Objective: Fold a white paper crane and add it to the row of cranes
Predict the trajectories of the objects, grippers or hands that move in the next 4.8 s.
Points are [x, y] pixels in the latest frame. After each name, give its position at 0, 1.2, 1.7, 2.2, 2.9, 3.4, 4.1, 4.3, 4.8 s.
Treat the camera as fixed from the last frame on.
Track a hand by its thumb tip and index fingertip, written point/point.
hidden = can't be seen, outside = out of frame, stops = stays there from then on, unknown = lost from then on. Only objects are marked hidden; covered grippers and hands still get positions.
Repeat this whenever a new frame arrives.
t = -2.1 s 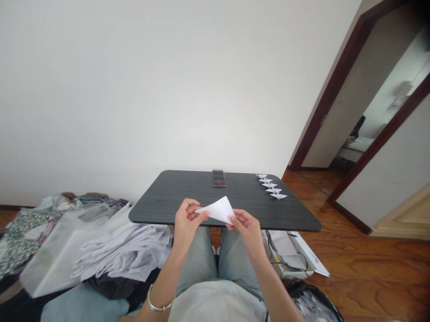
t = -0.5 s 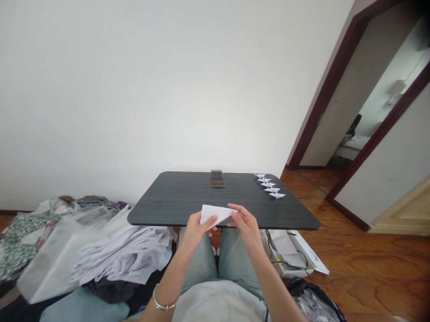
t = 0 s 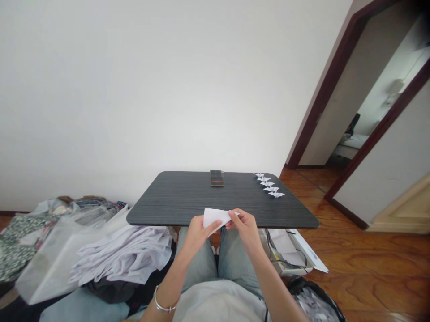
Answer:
white paper folded into a triangle: [215, 217] [223, 217] [223, 214] [220, 219] [220, 216] [221, 218] [223, 224] [224, 226] [224, 229]
left hand: [221, 221]/[220, 227] [212, 215]/[208, 212] [213, 212]/[208, 208] [213, 211]/[207, 206] [218, 218]/[217, 211] [219, 218]/[217, 212] [222, 220]/[221, 218] [224, 222]/[223, 219] [226, 219]/[225, 219]

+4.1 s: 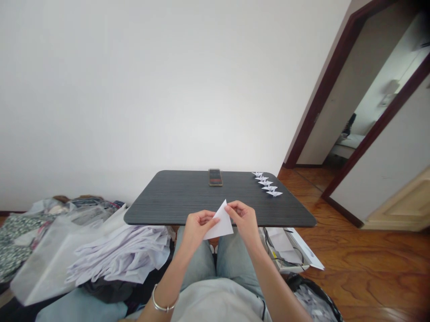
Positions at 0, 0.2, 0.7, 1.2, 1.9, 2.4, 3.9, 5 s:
white paper folded into a triangle: [221, 224] [222, 225] [222, 228] [223, 230] stops

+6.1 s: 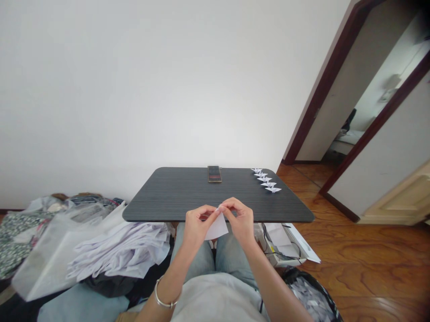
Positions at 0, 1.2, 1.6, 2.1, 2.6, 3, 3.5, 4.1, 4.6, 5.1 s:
white paper folded into a triangle: [218, 228] [217, 229] [216, 231] [223, 217] [223, 210] [223, 213] [224, 214] [222, 217] [221, 223] [218, 218]
left hand: [220, 211]/[220, 215] [220, 212]/[220, 215] [220, 212]/[219, 214] [217, 217]/[217, 214] [209, 212]/[209, 210] [206, 209]/[208, 205] [207, 208]/[208, 213] [213, 213]/[214, 211] [214, 215]/[215, 215] [210, 212]/[211, 212]
right hand: [221, 207]/[220, 211] [222, 206]/[220, 210] [222, 205]/[221, 210] [232, 197]/[232, 202] [234, 198]/[233, 202] [228, 203]/[229, 204] [230, 201]/[230, 200] [228, 201]/[226, 208] [223, 206]/[230, 214] [227, 206]/[228, 206]

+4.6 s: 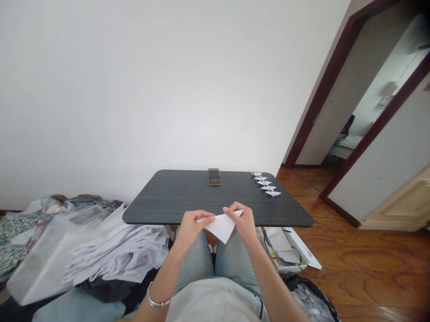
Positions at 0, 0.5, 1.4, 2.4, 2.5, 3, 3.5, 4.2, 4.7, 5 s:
white paper folded into a triangle: [222, 226] [219, 221] [218, 221] [217, 217] [217, 217] [217, 211] [210, 211] [214, 208] stops
left hand: [215, 218]/[216, 218] [211, 215]/[212, 215] [208, 214]/[207, 213] [190, 205]/[192, 203] [196, 211]/[199, 207] [215, 225]/[213, 211] [208, 205]/[208, 206] [213, 207]/[211, 199] [219, 214]/[222, 205] [225, 225]/[225, 210]
right hand: [224, 209]/[231, 218] [228, 209]/[229, 209] [227, 211]/[228, 210] [229, 210]/[230, 208] [228, 211]/[229, 209] [228, 209]/[229, 209] [221, 215]/[221, 215] [228, 203]/[227, 209] [231, 207]/[230, 214] [232, 207]/[231, 213]

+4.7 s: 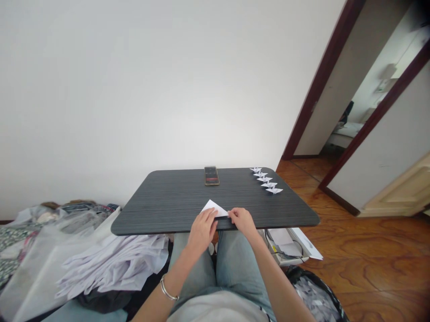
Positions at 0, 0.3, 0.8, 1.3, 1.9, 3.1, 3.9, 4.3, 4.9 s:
left hand: [215, 222]/[219, 211] [224, 233]/[223, 216] [222, 233]/[223, 217] [223, 232]/[224, 217] [217, 230]/[216, 217] [207, 233]/[210, 220] [207, 235]/[212, 220] [204, 235]/[205, 220] [196, 235]/[198, 221]
right hand: [230, 212]/[229, 220] [230, 212]/[230, 218] [232, 226]/[224, 216] [229, 228]/[221, 217] [223, 228]/[218, 219] [215, 231]/[211, 218] [215, 233]/[213, 219] [217, 235]/[221, 219] [224, 234]/[229, 219]

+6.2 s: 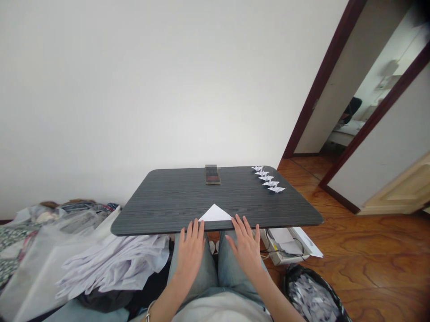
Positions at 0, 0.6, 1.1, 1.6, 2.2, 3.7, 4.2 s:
left hand: [200, 237]/[204, 222] [214, 239]/[216, 222] [216, 239]/[217, 221] [214, 238]/[218, 221] [208, 236]/[215, 221] [195, 234]/[200, 221] [225, 234]/[232, 221]
right hand: [229, 234]/[232, 219] [228, 235]/[231, 220] [228, 235]/[231, 220] [225, 232]/[217, 222] [222, 230]/[217, 222] [236, 231]/[232, 221] [236, 231]/[232, 221]

